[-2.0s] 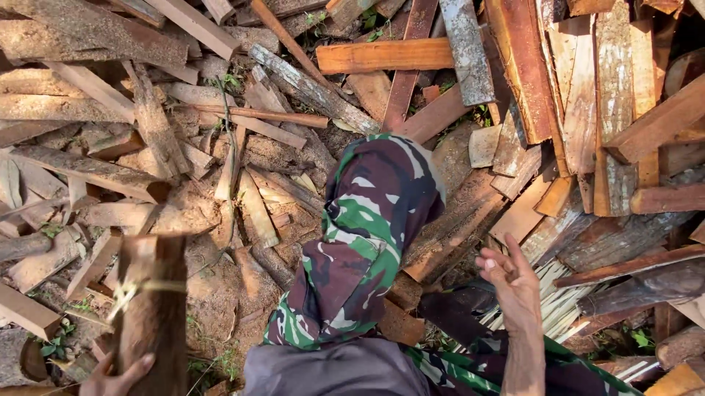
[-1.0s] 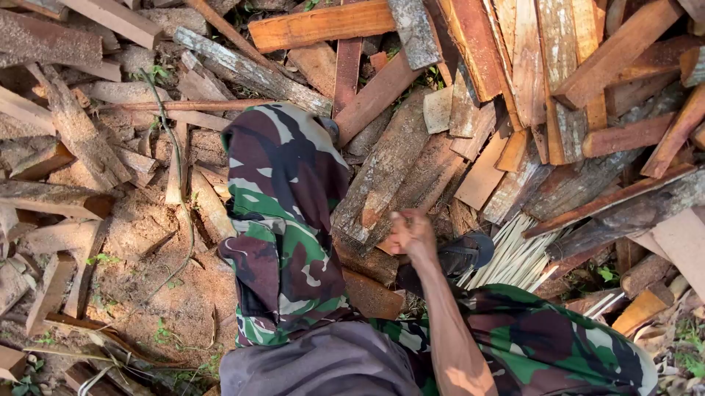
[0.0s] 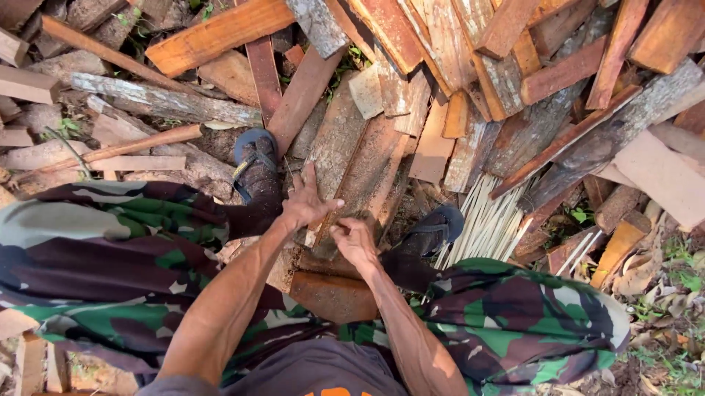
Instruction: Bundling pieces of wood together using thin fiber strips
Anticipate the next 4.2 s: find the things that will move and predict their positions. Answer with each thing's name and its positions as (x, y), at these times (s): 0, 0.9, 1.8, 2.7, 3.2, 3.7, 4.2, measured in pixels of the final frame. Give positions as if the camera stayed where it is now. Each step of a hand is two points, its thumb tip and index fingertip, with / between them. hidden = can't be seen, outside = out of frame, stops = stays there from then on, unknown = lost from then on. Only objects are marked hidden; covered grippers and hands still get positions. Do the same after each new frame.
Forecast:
wide reddish-brown wood slab: (388, 27) outside (386, 115) (345, 172) stops
narrow plank with pale speckled bark: hidden hidden (370, 37) (370, 37) (370, 37) (370, 15) (359, 65)
left hand: (347, 197)/(312, 163) (337, 201)/(306, 165) (326, 78)/(319, 95) (285, 165)/(268, 160) (281, 142)/(275, 111) (286, 139)/(275, 122) (279, 141)/(272, 121)
right hand: (338, 224)/(339, 221) (406, 71)/(396, 25) (438, 196)/(422, 174) (419, 226)/(400, 210) (399, 194)/(382, 177) (376, 99)/(402, 63) (394, 142)/(415, 111)

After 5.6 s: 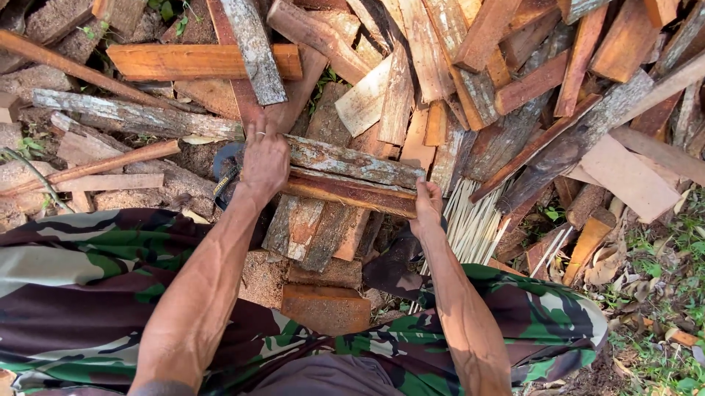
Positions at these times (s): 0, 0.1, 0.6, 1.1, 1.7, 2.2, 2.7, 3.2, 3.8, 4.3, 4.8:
wide reddish-brown wood slab: (342, 190) (345, 193) (347, 204) (340, 211) (332, 197) (335, 200) (332, 195) (325, 198) (325, 198) (325, 198) (334, 200)
narrow plank with pale speckled bark: (347, 163) (350, 166) (351, 176) (344, 181) (335, 167) (337, 170) (336, 170) (324, 171) (324, 171) (324, 171) hidden
long orange plank with lichen bark: (458, 53) (458, 53) (458, 53) (458, 53) (458, 53) (467, 53) (461, 61) (484, 219) (373, 179) (338, 167) (335, 173)
left hand: (279, 145)/(281, 147) (294, 155)/(289, 138) (314, 211)/(337, 151) (311, 208)/(327, 163) (313, 207)/(321, 151) (312, 208)/(323, 153) (332, 159)/(324, 156) (317, 136)/(323, 158) (324, 148)/(318, 155) (315, 165)/(315, 157) (345, 185)/(336, 145)
right hand: (423, 179)/(424, 186) (423, 180)/(427, 186) (419, 193)/(429, 191) (416, 201)/(424, 204) (485, 143)/(471, 148) (508, 101)/(497, 121) (504, 113)/(494, 116) (611, 278)/(587, 256) (483, 182)/(478, 177) (428, 153)/(432, 159) (425, 165)/(428, 172)

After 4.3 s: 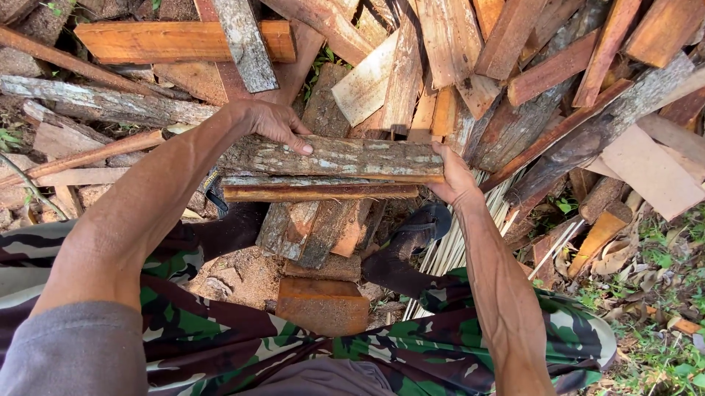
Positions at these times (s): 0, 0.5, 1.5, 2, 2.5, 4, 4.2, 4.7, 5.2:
wide reddish-brown wood slab: (319, 191) (329, 193) (324, 201) (323, 203) (331, 205) (276, 210) stops
long orange plank with lichen bark: (333, 157) (330, 164) (317, 172) (308, 168) (307, 170) (273, 173) stops
thin pale fiber strip: hidden hidden hidden hidden outside (414, 189) (435, 180) (363, 225) (357, 243)
left hand: (309, 156)/(308, 146) (341, 178)/(331, 133) (341, 179)/(327, 151) (337, 179)/(330, 151) (348, 162)/(340, 148) (347, 116)/(357, 111) (346, 114)/(353, 102) (346, 116)/(356, 104) (365, 126)/(376, 114)
right hand: (429, 142)/(432, 147) (426, 156)/(428, 161) (417, 153)/(428, 140) (559, 313)/(559, 312) (439, 371)/(439, 370) (480, 251)/(467, 232) (499, 242)/(491, 227) (382, 264)/(373, 251) (395, 322)/(396, 298)

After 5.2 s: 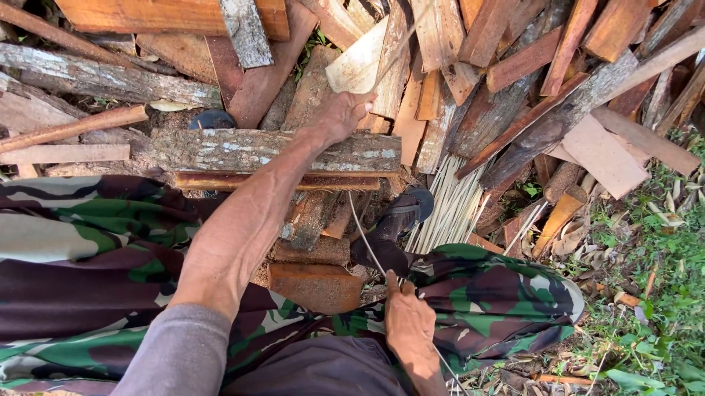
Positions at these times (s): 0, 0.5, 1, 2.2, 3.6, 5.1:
thin pale fiber strip: (358, 220) (361, 225) (367, 227) (359, 172) (366, 163) (391, 104)
left hand: (366, 107)/(375, 96) (358, 120)/(358, 114) (353, 120)/(356, 125) (369, 138)/(371, 127) (359, 168)/(373, 137) (355, 170)/(370, 122)
right hand: (395, 294)/(395, 272) (429, 333)/(422, 302) (478, 308)/(464, 284) (366, 190)/(363, 184) (367, 132)/(363, 150) (585, 58)/(596, 68)

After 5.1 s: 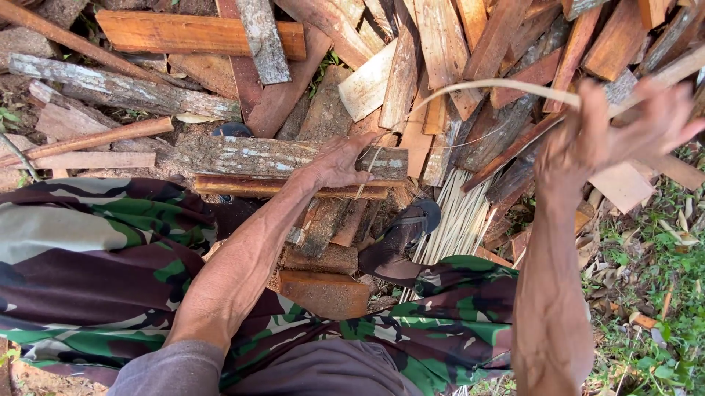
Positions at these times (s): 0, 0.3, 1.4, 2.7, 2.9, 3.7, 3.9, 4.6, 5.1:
wide reddish-brown wood slab: (281, 188) (281, 188) (281, 188) (281, 188) (281, 188) (281, 188) (281, 188) (295, 144) (299, 122)
long orange plank with lichen bark: (286, 158) (286, 158) (286, 158) (286, 158) (286, 158) (286, 158) (286, 158) (303, 122) (303, 115)
thin pale fiber strip: (402, 119) (394, 113) (375, 117) (376, 112) (373, 112) (365, 157) (365, 163) (365, 140) (365, 128)
left hand: (365, 181)/(382, 136) (369, 177)/(379, 134) (378, 156)/(381, 154) (378, 174)/(371, 168) (375, 167)/(371, 157) (370, 141)/(365, 138) (372, 132)/(370, 128) (367, 69)/(375, 74) (365, 70)/(374, 73)
right hand: (586, 79)/(597, 89) (446, 87)/(452, 74) (389, 93)/(382, 104) (405, 7)/(398, 21) (406, 10)/(398, 25) (355, 231)/(347, 222) (350, 226)/(342, 228) (361, 160)/(352, 174) (356, 143)/(341, 164)

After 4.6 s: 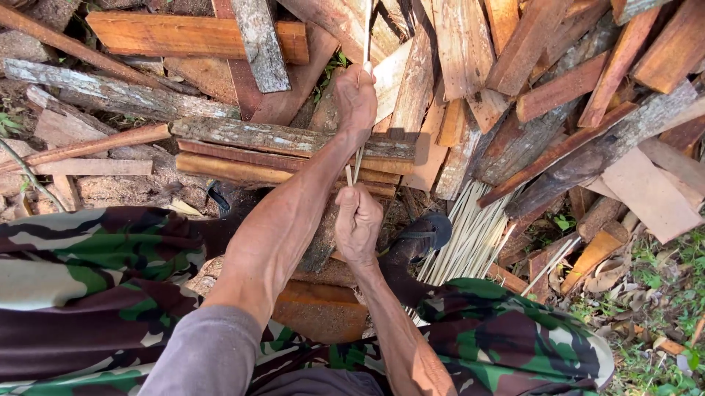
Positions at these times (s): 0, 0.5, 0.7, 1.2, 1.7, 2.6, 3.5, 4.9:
wide reddish-brown wood slab: (275, 173) (283, 141) (276, 141) (286, 146) (268, 152) (232, 165) (249, 166) (248, 162)
long orange plank with lichen bark: (292, 140) (292, 132) (289, 133) (299, 126) (290, 130) (276, 133) (286, 132) (289, 132)
thin pale fiber strip: (358, 163) (359, 148) (357, 151) (357, 149) (356, 160) (344, 192) (366, 173) (370, 173)
left hand: (365, 79)/(374, 84) (364, 77)/(374, 82) (364, 71)/(371, 78) (367, 120)/(345, 129) (361, 150)/(370, 144) (368, 162)/(366, 159) (363, 170)/(374, 159) (359, 170)/(368, 164)
right hand: (348, 192)/(338, 206) (343, 173)/(327, 194) (334, 190)/(330, 206) (316, 200)/(327, 203) (310, 206)/(323, 206) (308, 186)/(312, 185) (406, 207)/(425, 212) (413, 191)/(429, 205)

